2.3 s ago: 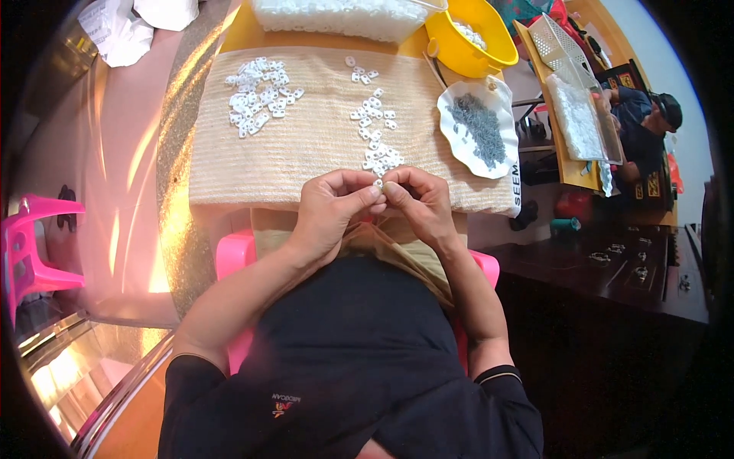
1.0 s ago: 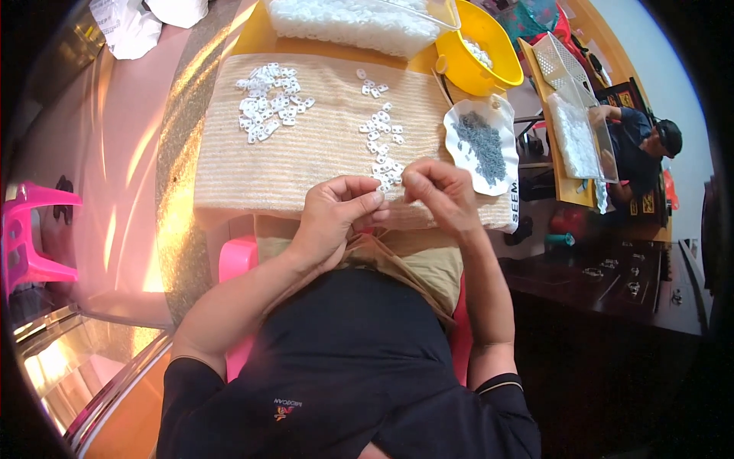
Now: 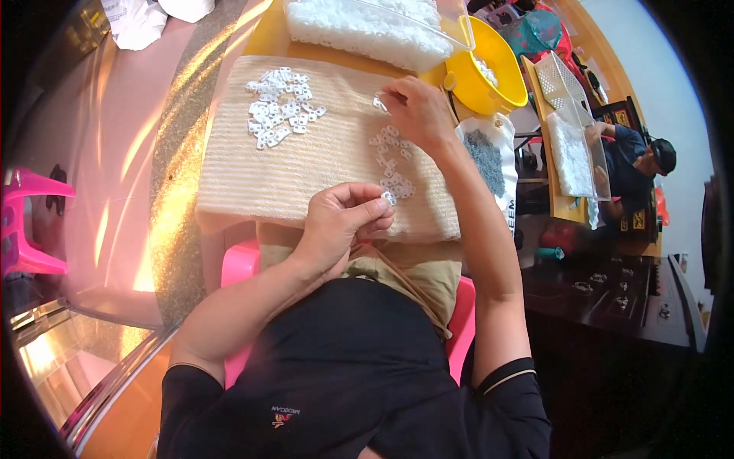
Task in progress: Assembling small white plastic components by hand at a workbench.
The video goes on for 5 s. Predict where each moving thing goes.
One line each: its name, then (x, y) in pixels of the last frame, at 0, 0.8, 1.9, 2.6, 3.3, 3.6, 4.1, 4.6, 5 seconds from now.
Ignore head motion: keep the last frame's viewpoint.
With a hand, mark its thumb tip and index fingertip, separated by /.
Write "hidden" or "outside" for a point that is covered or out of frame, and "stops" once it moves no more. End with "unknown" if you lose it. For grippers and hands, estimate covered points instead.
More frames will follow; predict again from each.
small white plastic plate: (380, 101) (415, 163) (421, 168) (415, 173) (404, 193) (398, 199) (395, 204) (396, 201) (402, 196)
right hand: (388, 99)/(390, 92) (419, 169)/(417, 156) (423, 174)/(421, 163) (421, 177)/(416, 168) (404, 202)/(401, 183) (400, 205)/(396, 192) (398, 208)/(395, 203) (400, 208)/(395, 197) (401, 204)/(397, 185)

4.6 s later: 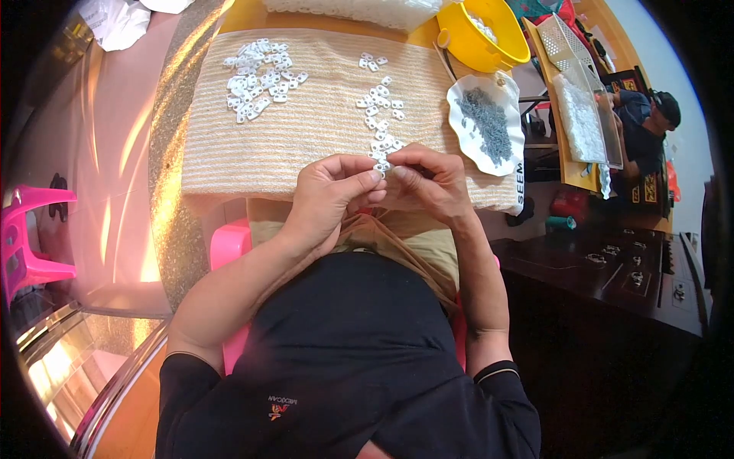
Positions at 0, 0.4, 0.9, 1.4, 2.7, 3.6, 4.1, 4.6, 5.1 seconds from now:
small white plastic piece: (381, 169) (379, 167) (379, 167) (379, 168) (382, 171) (389, 176) (392, 179) (391, 187) (404, 174)
small white plastic plate: (389, 165) (395, 159) (395, 163) (394, 165) (388, 171) (394, 176) (396, 179) (392, 186) (406, 173)
left hand: (373, 174)/(375, 167) (371, 173)/(374, 164) (372, 172)/(373, 165) (372, 173)/(373, 166) (376, 175)/(377, 168) (379, 178)/(379, 172) (385, 179)/(382, 176) (386, 190)/(379, 187) (386, 179)/(382, 181)
right hand: (395, 173)/(389, 162) (397, 169)/(391, 149) (398, 174)/(391, 151) (396, 176)/(389, 155) (392, 180)/(384, 159) (399, 186)/(388, 164) (398, 192)/(389, 166) (393, 207)/(387, 176) (406, 182)/(402, 171)

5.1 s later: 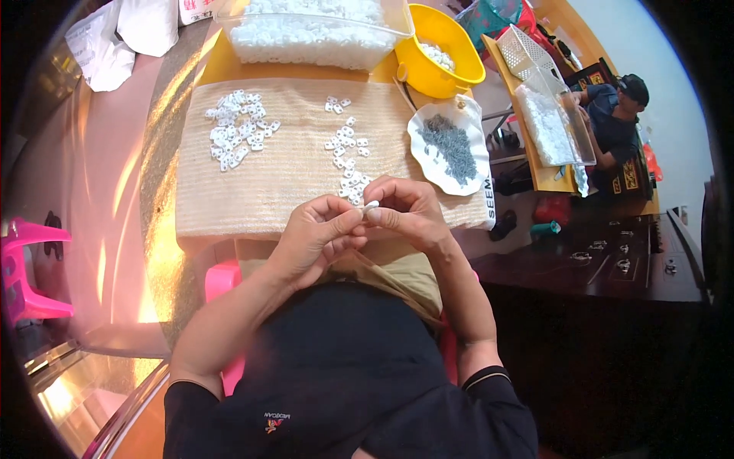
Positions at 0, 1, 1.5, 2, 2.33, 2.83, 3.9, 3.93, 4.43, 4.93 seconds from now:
small white plastic piece: (364, 151) (364, 151) (364, 151) (363, 149) (346, 183) (343, 196) (352, 207) stops
left hand: (354, 213)/(352, 215) (347, 206)/(348, 207) (348, 203)/(347, 205) (346, 205)/(348, 206) (339, 197)/(342, 194) (332, 197)/(336, 197) (343, 206)/(343, 206) stops
right hand: (373, 214)/(369, 204) (390, 140)/(388, 129) (371, 152)/(373, 154) (371, 152)/(371, 147) (356, 185)/(351, 173) (350, 203)/(349, 191) (443, 157)/(438, 151) (443, 158)/(438, 152) (439, 163)/(437, 162) (442, 164)/(437, 162)

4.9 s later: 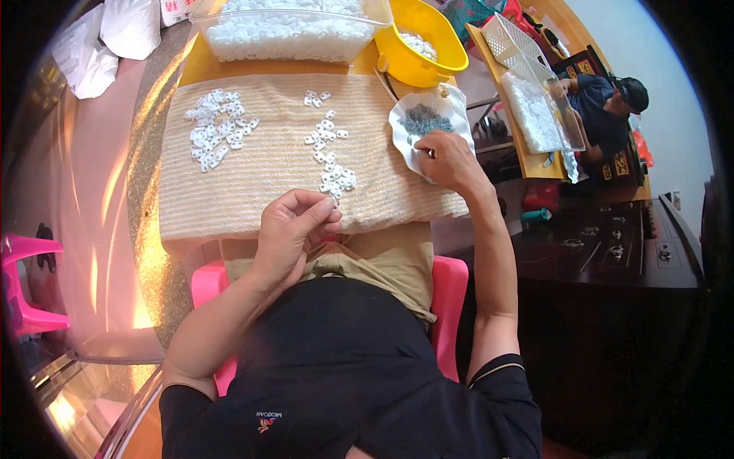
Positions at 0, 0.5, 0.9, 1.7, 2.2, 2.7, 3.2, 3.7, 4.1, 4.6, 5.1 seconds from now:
small white plastic piece: (336, 203) (337, 203) (342, 207) (349, 215) stops
tiny grey metal part: hidden (421, 145) (401, 164) (351, 215) stops
right hand: (426, 154)/(421, 152) (428, 153)/(424, 146) (406, 174)/(402, 170) (360, 219)/(351, 211) (356, 213)/(358, 213) (355, 217)/(357, 211) (357, 219)/(356, 217) (357, 216)/(357, 219) (355, 217)/(353, 221) (355, 219)/(359, 220) (361, 213)/(362, 211)

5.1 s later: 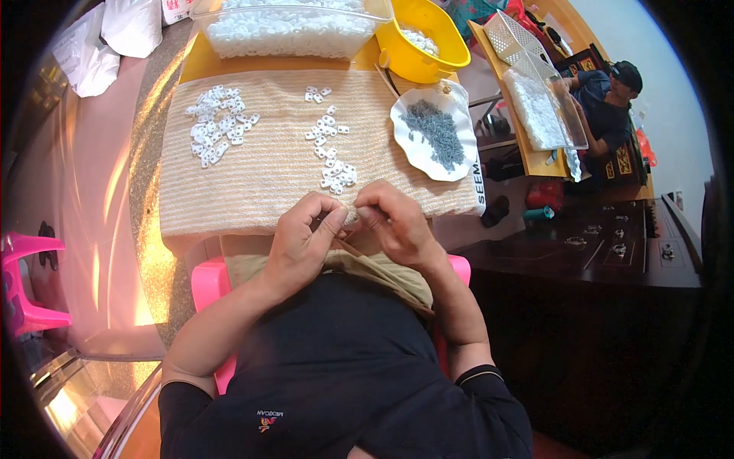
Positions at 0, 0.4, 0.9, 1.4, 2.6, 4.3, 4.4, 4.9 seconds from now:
tiny grey metal part: hidden (427, 138) (351, 210) (351, 210) (350, 211) (348, 208) (349, 208) hidden
left hand: (342, 212)/(342, 218) (345, 214)/(346, 220) (347, 214)/(353, 221) (343, 210)/(351, 217) (342, 213)/(347, 205) (341, 213)/(344, 203) (342, 212)/(344, 202) (335, 204)/(337, 195)
right hand: (362, 209)/(363, 206) (431, 139)/(434, 137) (357, 217)/(353, 207) (358, 215)/(353, 209) (361, 209)/(355, 208) (354, 207)/(348, 210) (355, 207)/(348, 210) (362, 189)/(361, 177)

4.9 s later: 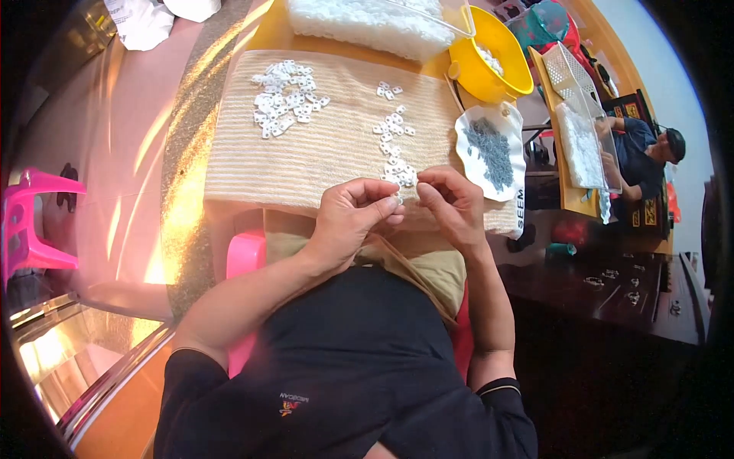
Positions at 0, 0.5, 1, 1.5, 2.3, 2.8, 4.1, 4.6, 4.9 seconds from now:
small white plastic piece: (398, 199) (373, 172) (375, 180) stops
bunch of white plastic plates: (393, 149) (394, 142) (392, 136) (390, 121) (365, 100) (332, 98) (341, 116) (337, 115) (322, 111)
left hand: (393, 200)/(395, 192) (367, 176)/(368, 166) (370, 183)/(370, 173) (371, 185)/(370, 176) (373, 187)/(371, 178) (366, 183)/(365, 175) (372, 182)/(370, 173) stops
right hand: (419, 191)/(419, 179) (401, 179)/(412, 144) (402, 164)/(412, 133) (381, 132)/(396, 96) (366, 89)/(362, 77) (333, 82)/(327, 69) (333, 100)/(330, 87) (366, 129)/(367, 114) (329, 112)/(327, 95)

